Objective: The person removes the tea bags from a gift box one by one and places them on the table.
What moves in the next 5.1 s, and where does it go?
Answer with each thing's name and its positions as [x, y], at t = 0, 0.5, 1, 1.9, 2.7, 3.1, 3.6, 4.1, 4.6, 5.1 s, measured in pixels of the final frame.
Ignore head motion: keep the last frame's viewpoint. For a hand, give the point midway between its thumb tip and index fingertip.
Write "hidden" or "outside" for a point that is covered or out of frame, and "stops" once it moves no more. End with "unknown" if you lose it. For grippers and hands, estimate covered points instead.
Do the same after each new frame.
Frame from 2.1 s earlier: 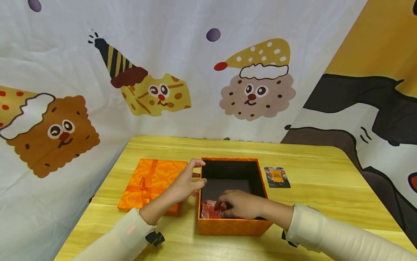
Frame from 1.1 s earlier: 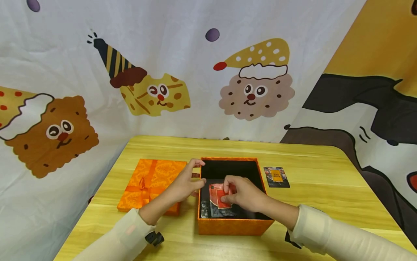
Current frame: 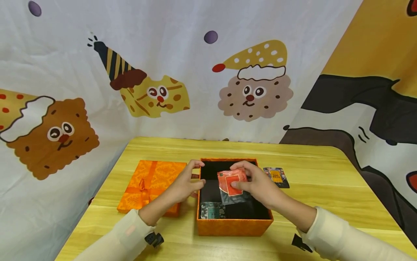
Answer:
red and black tea bag: [233, 187] [246, 181] [258, 179] [283, 177] [285, 187] [283, 197] [281, 205] stops
right hand: [232, 177] [245, 171] [256, 169] [280, 164] [282, 177] [281, 185] [280, 194] [281, 192] [282, 186] [278, 182]

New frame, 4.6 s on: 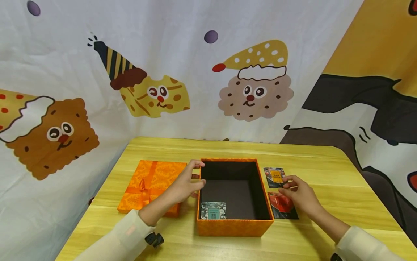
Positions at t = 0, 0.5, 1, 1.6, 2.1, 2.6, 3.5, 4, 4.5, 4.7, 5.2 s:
right hand: [282, 186] [278, 183] [275, 179] [268, 176] [261, 175] [248, 180] [225, 186] [214, 201] [219, 221] [221, 221] [224, 209]

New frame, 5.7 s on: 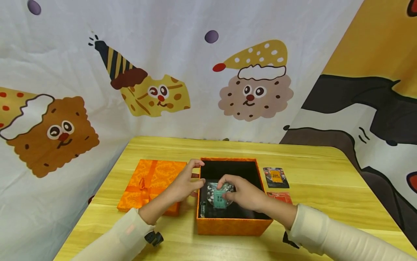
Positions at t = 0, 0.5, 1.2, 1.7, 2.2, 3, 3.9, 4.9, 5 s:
teal and black tea bag: [220, 199] [221, 193] [228, 188] [242, 184] [254, 185] [275, 186] [289, 201] [290, 234] [291, 237]
right hand: [221, 194] [220, 187] [228, 180] [241, 175] [254, 175] [272, 175] [284, 185] [287, 220] [288, 223]

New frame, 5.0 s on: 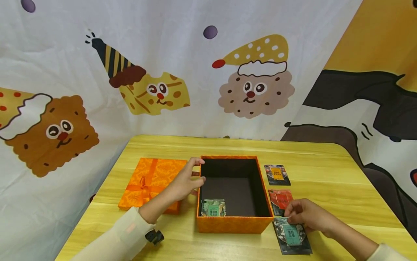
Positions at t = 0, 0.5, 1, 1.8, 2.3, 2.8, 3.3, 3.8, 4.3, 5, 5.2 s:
right hand: [289, 221] [292, 225] [295, 219] [289, 206] [289, 187] [272, 180] [255, 176] [236, 178] [223, 183] [219, 198] [217, 204]

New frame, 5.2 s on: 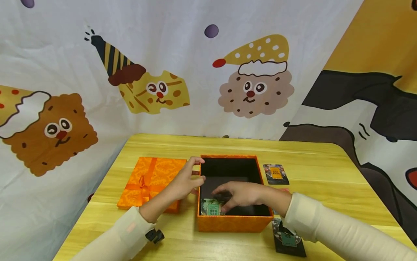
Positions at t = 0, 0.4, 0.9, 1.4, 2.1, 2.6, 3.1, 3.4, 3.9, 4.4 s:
green and black tea bag: [213, 208] [213, 208] [213, 208] [213, 207] [218, 201] [226, 194] [244, 181] [260, 172] [282, 166] [296, 164]
right hand: [217, 203] [217, 212] [218, 215] [218, 207] [215, 197] [219, 188] [237, 171] [253, 164] [276, 156] [290, 155]

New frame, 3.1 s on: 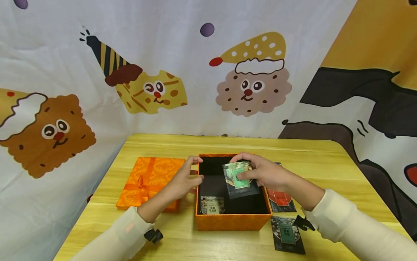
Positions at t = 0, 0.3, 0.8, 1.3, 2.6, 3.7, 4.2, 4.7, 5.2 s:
green and black tea bag: [241, 180] [257, 171] [280, 164] [293, 163] [303, 171] stops
right hand: [235, 170] [251, 163] [274, 155] [288, 153] [305, 161] [307, 159] [302, 157] [290, 157] [279, 159]

